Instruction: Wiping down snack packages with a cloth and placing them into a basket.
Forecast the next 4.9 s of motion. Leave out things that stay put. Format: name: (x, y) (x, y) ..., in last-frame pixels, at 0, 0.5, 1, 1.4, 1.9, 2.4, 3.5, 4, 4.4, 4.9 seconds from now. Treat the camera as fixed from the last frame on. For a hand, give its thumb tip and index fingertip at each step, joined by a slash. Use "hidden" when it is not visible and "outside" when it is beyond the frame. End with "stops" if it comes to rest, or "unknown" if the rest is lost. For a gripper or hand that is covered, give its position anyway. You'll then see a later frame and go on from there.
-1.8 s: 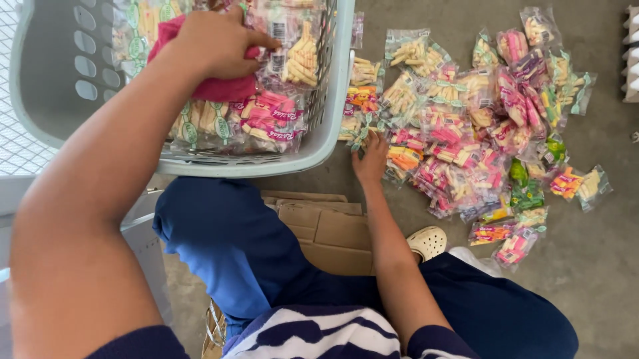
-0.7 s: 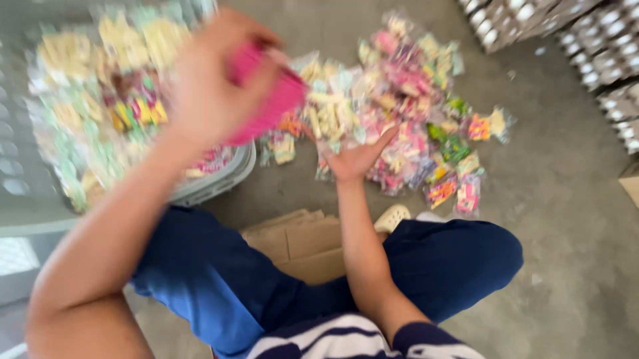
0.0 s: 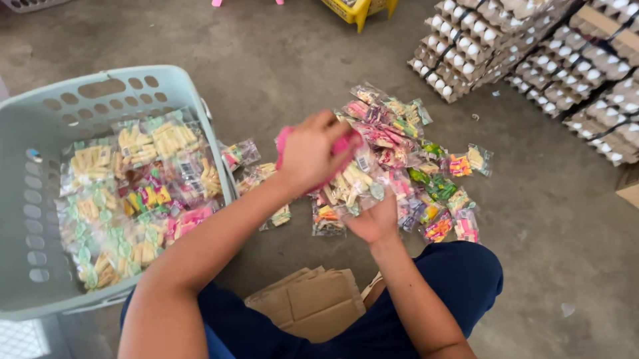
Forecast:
pink cloth: (315, 155) (338, 179) (342, 200) (337, 176) (324, 158) (343, 176) (352, 187) (341, 166) (337, 155) (335, 177)
clear green-label packet of pale sticks: (353, 182) (363, 204) (365, 183) (375, 199) (361, 193) (367, 197) (380, 198) (393, 187) (366, 193) (382, 173)
left hand: (358, 155)/(353, 141) (366, 201)/(366, 182) (376, 225)/(381, 202) (372, 191)/(369, 174) (362, 163)/(355, 150) (366, 207)/(377, 196) (374, 233)/(384, 229) (368, 199)/(374, 192) (371, 182)/(371, 165) (359, 155)/(361, 149)
right hand: (374, 165)/(350, 155) (373, 193)/(351, 184) (375, 200)/(356, 191) (385, 189)/(360, 175) (379, 185)/(354, 172) (383, 195)/(364, 185) (385, 200)/(378, 205) (404, 187)/(382, 176) (377, 185)/(361, 178) (376, 177)/(430, 146)

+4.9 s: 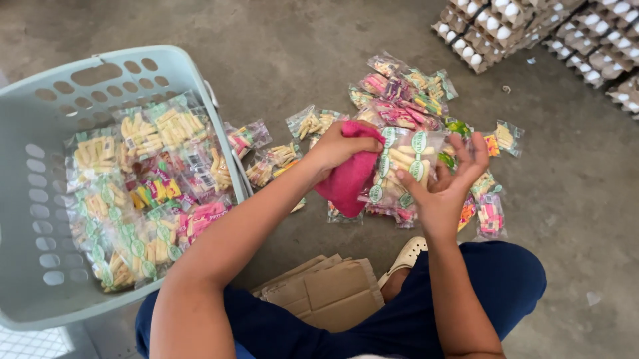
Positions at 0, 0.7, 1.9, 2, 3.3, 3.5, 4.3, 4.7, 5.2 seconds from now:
pink cloth: (350, 172) (376, 133) (353, 136) (363, 142) (383, 183) (371, 156) (367, 147) (357, 135) (372, 151)
clear green-label packet of pale sticks: (404, 168) (415, 156) (388, 173) (392, 178) (397, 152) (398, 175) (398, 177) (392, 177) (402, 178)
left hand: (378, 147)/(380, 139) (385, 105)/(366, 72) (378, 144)/(376, 117) (385, 164)/(389, 136) (398, 209)/(417, 183) (389, 184)/(406, 160) (388, 175)/(399, 147) (380, 165)/(390, 133) (391, 181)/(403, 156)
right hand: (398, 174)/(461, 138) (425, 159)/(406, 143) (426, 162)/(377, 152) (427, 162)/(382, 153) (428, 163)/(396, 157) (427, 158)/(389, 148) (428, 161)/(391, 149) (430, 162)/(389, 149) (436, 161)/(393, 149)

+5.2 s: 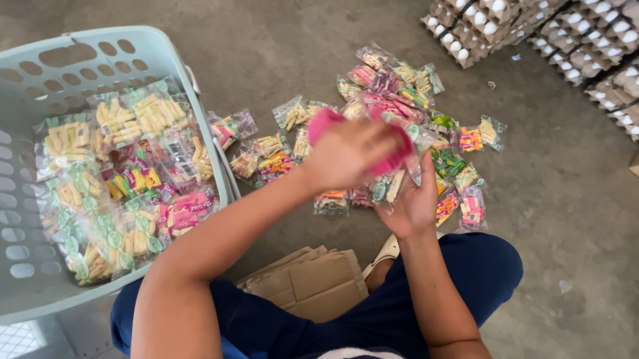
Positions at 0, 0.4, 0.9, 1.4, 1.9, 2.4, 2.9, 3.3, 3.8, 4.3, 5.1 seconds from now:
pink cloth: (364, 140) (370, 165) (367, 168) (367, 160) (349, 123) (399, 183) (385, 143) (406, 185) (409, 184) (400, 180) (383, 160)
clear green-label packet of pale sticks: (393, 168) (396, 137) (390, 141) (394, 146) (394, 161) (419, 179) (422, 153) (412, 133) (411, 141) (402, 134) (393, 127)
left hand: (383, 170)/(395, 144) (389, 187)/(410, 169) (386, 189)/(406, 178) (383, 183)/(398, 159) (368, 114)/(366, 93) (413, 179)/(410, 156) (410, 156)/(411, 127) (428, 197)/(434, 166) (424, 202)/(438, 174) (413, 197)/(427, 177) (408, 185)/(423, 162)
right hand: (427, 150)/(385, 137) (428, 153)/(389, 147) (423, 160)/(393, 158) (427, 157)/(388, 146) (441, 151)/(396, 136) (401, 166)/(389, 152) (449, 148)/(417, 126) (436, 161)/(411, 149) (441, 160)/(414, 147) (427, 156)/(400, 144) (396, 166)/(376, 153)

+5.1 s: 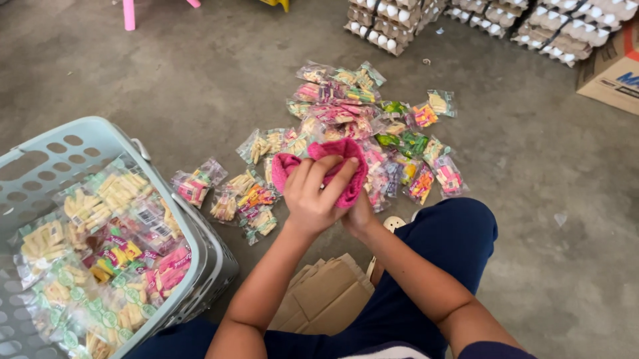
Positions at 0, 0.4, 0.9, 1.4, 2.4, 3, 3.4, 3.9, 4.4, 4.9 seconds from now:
pink cloth: (324, 170) (338, 182) (313, 150) (339, 167) (319, 150) (329, 156) (345, 168) (295, 161) (337, 197) (336, 197)
clear green-label packet of pale sticks: (337, 135) (360, 139) (363, 166) (342, 141) (365, 161) (366, 169) (350, 140) (338, 165) (362, 136) (358, 138)
left hand: (356, 185)/(357, 160) (360, 194)/(369, 176) (336, 156)/(329, 135) (367, 189)/(373, 158) (350, 161)/(341, 140) (358, 166)/(350, 148) (368, 183)/(365, 156) (305, 133)/(299, 128) (344, 168)/(347, 164) (350, 163)/(350, 147)
right hand: (352, 168)/(331, 163) (389, 141)/(360, 133) (381, 154)/(352, 142) (376, 151)/(349, 145) (383, 141)/(353, 137) (380, 143)/(350, 140) (384, 146)/(361, 145) (386, 144)/(333, 138) (366, 153)/(367, 141) (365, 153)/(374, 133)

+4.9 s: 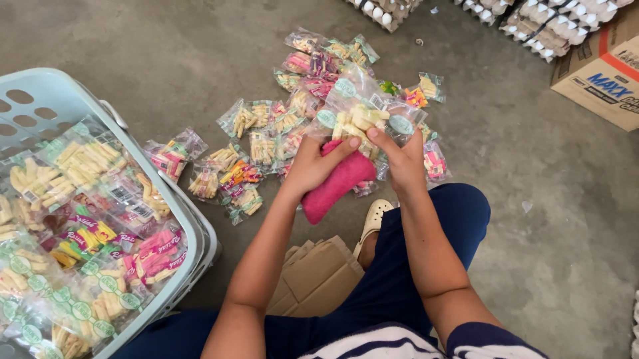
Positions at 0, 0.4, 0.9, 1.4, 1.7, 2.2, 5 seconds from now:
pink cloth: (337, 179) (335, 179) (325, 177) (327, 184) (282, 233) outside (309, 165)
clear green-label packet of pale sticks: (364, 115) (363, 111) (356, 118) (341, 103) (291, 97) outside (71, 234)
orange and yellow snack packet: (303, 182) (303, 182) (303, 182) (303, 182) (303, 182) (303, 182) (284, 130)
left hand: (356, 143)/(355, 124) (357, 140)/(356, 126) (349, 147)/(349, 129) (341, 142)/(352, 130) (304, 197)/(300, 179) outside (291, 139)/(281, 137)
right hand: (371, 132)/(380, 111) (368, 130)/(372, 107) (370, 134)/(376, 105) (357, 129)/(376, 102) (297, 123)/(314, 105) (49, 224)/(7, 236) unknown

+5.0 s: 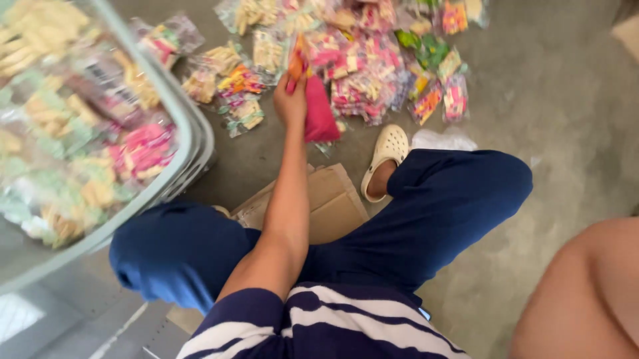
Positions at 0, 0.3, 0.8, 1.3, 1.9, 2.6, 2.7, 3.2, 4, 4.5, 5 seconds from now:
pink cloth: (318, 110) (409, 68) (298, 92) (372, 104) (372, 118) (379, 110) (379, 111) (345, 104) (373, 133) (381, 130) (385, 145)
orange and yellow snack packet: (298, 62) outside (462, 25) (389, 56) (385, 75) (403, 113) (399, 113) (380, 116) (387, 86) (419, 76) (418, 79)
left hand: (303, 74)/(291, 69) (425, 49)/(433, 2) (326, 56)/outside (402, 127)/(383, 80) (390, 141)/(384, 100) (372, 111)/(368, 58) (392, 138)/(379, 64) (350, 108)/(343, 71) (394, 146)/(399, 118) (390, 140)/(398, 112) (399, 151)/(400, 122)

